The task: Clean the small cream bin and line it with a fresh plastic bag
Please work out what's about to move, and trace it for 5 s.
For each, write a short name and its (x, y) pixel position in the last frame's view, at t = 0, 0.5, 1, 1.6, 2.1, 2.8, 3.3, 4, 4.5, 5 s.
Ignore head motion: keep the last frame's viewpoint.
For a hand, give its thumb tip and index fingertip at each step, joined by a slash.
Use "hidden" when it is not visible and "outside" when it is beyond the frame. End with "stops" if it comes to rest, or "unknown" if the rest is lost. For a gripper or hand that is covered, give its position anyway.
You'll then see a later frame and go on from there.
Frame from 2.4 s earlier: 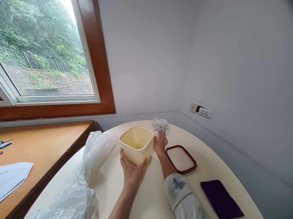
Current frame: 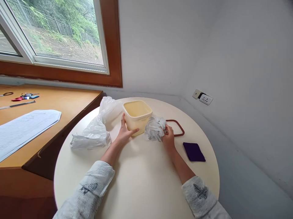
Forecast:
white plastic bag with crumpled paper inside: (155, 129) (157, 133) (151, 143) (147, 150) (146, 147) (145, 149) (145, 148) (147, 145) (150, 149) (145, 148)
left hand: (138, 129)/(124, 112) (136, 127)/(125, 115) (134, 129)/(128, 125) (147, 139)/(146, 140) (141, 132)/(140, 135) (143, 135)/(143, 137) (142, 133)/(141, 135) (144, 134)/(140, 137) (150, 145)/(148, 137) (142, 142)/(139, 141)
right hand: (161, 129)/(163, 124) (166, 130)/(164, 128) (160, 136)/(157, 135) (154, 142)/(149, 142) (151, 144)/(148, 141) (152, 144)/(148, 141) (153, 140)/(149, 140) (154, 141)/(155, 140) (152, 142)/(159, 143) (146, 146)/(150, 144)

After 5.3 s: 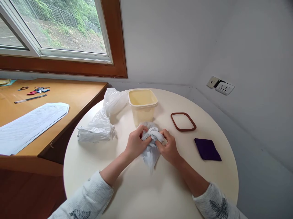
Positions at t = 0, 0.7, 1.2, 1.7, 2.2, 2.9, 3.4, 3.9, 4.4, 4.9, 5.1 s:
small cream plastic bin: (143, 106) (143, 106) (143, 106) (143, 106) (143, 106) (143, 106) (143, 106) (132, 109) (133, 109) stops
white plastic bag with crumpled paper inside: (152, 145) (154, 139) (156, 136) (154, 131) (163, 135) (165, 132) (180, 98) (145, 65) (137, 75) (137, 89) (138, 93)
left hand: (149, 137)/(147, 135) (150, 130)/(144, 122) (151, 135)/(146, 119) (150, 136)/(147, 121) (154, 139)/(157, 130) (150, 134)/(152, 132) (138, 127)/(135, 122) (140, 126)/(128, 113) stops
right hand: (157, 140)/(160, 141) (161, 134)/(165, 132) (164, 132)/(165, 127) (162, 138)/(165, 122) (179, 124)/(173, 124) (186, 118)/(180, 117) (227, 0)/(212, 21) outside/(157, 8) (145, 17)/(144, 19) (144, 74)/(144, 74) (146, 92)/(147, 90)

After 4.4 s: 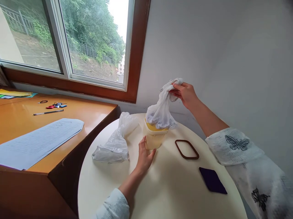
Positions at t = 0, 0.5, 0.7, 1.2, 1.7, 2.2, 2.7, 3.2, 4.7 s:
small cream plastic bin: (155, 134) (155, 134) (155, 134) (154, 133) (155, 145) (163, 147) (184, 127) stops
white plastic bag with crumpled paper inside: (162, 110) (158, 118) (157, 121) (157, 120) (160, 130) (173, 120) (171, 113) (168, 111) (168, 146)
left hand: (155, 148)/(146, 136) (155, 149)/(146, 136) (155, 149)/(147, 136) (154, 148)/(145, 134) (142, 142)/(144, 136) (150, 141)/(147, 132) (175, 94)/(172, 100) (173, 94)/(170, 92) (117, 158)/(128, 148)
right hand: (173, 84)/(172, 85) (165, 109)/(165, 109) (163, 121)/(164, 120) (162, 113)/(158, 115) (164, 129)/(162, 128) (177, 119)/(176, 117) (171, 101)/(172, 103) (188, 88)/(180, 96) (218, 140)/(220, 140)

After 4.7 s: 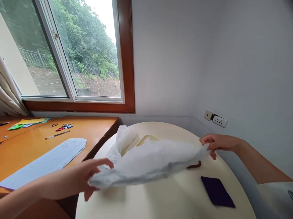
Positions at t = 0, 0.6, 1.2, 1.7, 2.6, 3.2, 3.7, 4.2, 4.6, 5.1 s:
white plastic bag with crumpled paper inside: (151, 161) (153, 170) (150, 173) (151, 170) (152, 165) (152, 165) (150, 169) (148, 167) (154, 161) (151, 161)
left hand: (98, 181)/(112, 168) (138, 155)/(138, 148) (146, 157)/(151, 156) (143, 143)/(142, 151) (151, 209)/(156, 171) (142, 177)/(152, 172) (145, 166)/(150, 167) (146, 133)/(145, 136) (138, 126)/(136, 128) (136, 129)/(137, 129)
right hand: (206, 148)/(209, 148) (191, 158)/(177, 140) (165, 155)/(161, 146) (172, 141)/(170, 145) (177, 179)/(165, 147) (172, 178)/(166, 160) (174, 162)/(170, 162) (166, 182)/(161, 164) (180, 143)/(177, 140) (168, 138)/(171, 140)

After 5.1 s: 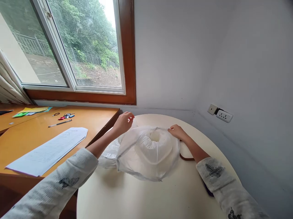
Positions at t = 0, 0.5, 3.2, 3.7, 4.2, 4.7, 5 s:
small cream plastic bin: (152, 152) (152, 152) (154, 162) (155, 162) (156, 163) stops
white plastic bag with crumpled paper inside: (149, 153) (152, 156) (154, 173) stops
left hand: (135, 121)/(136, 121) (151, 157)/(151, 160) (130, 163)/(132, 154) (157, 172)/(147, 156) (159, 175)/(143, 155) (155, 182)/(145, 157) (140, 176)/(129, 149)
right hand: (169, 131)/(171, 133) (163, 128)/(159, 128) (167, 151)/(163, 148) (168, 138)/(158, 134) unknown

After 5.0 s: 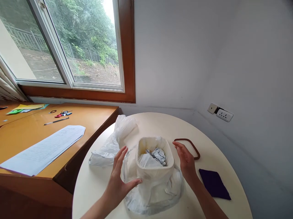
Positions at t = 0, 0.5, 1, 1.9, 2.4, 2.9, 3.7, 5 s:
left hand: (139, 177)/(127, 149) (153, 182)/(156, 170) (153, 178)/(146, 173) (149, 175)/(136, 139) (155, 172)/(135, 141) (145, 174)/(133, 142) (147, 170)/(149, 167) (152, 171)/(148, 171)
right hand: (178, 149)/(173, 143) (168, 160)/(158, 152) (168, 160)/(159, 155) (161, 171)/(171, 142) (155, 175)/(163, 149) (173, 172)/(170, 143) (160, 162)/(155, 162) (153, 147)/(154, 155)

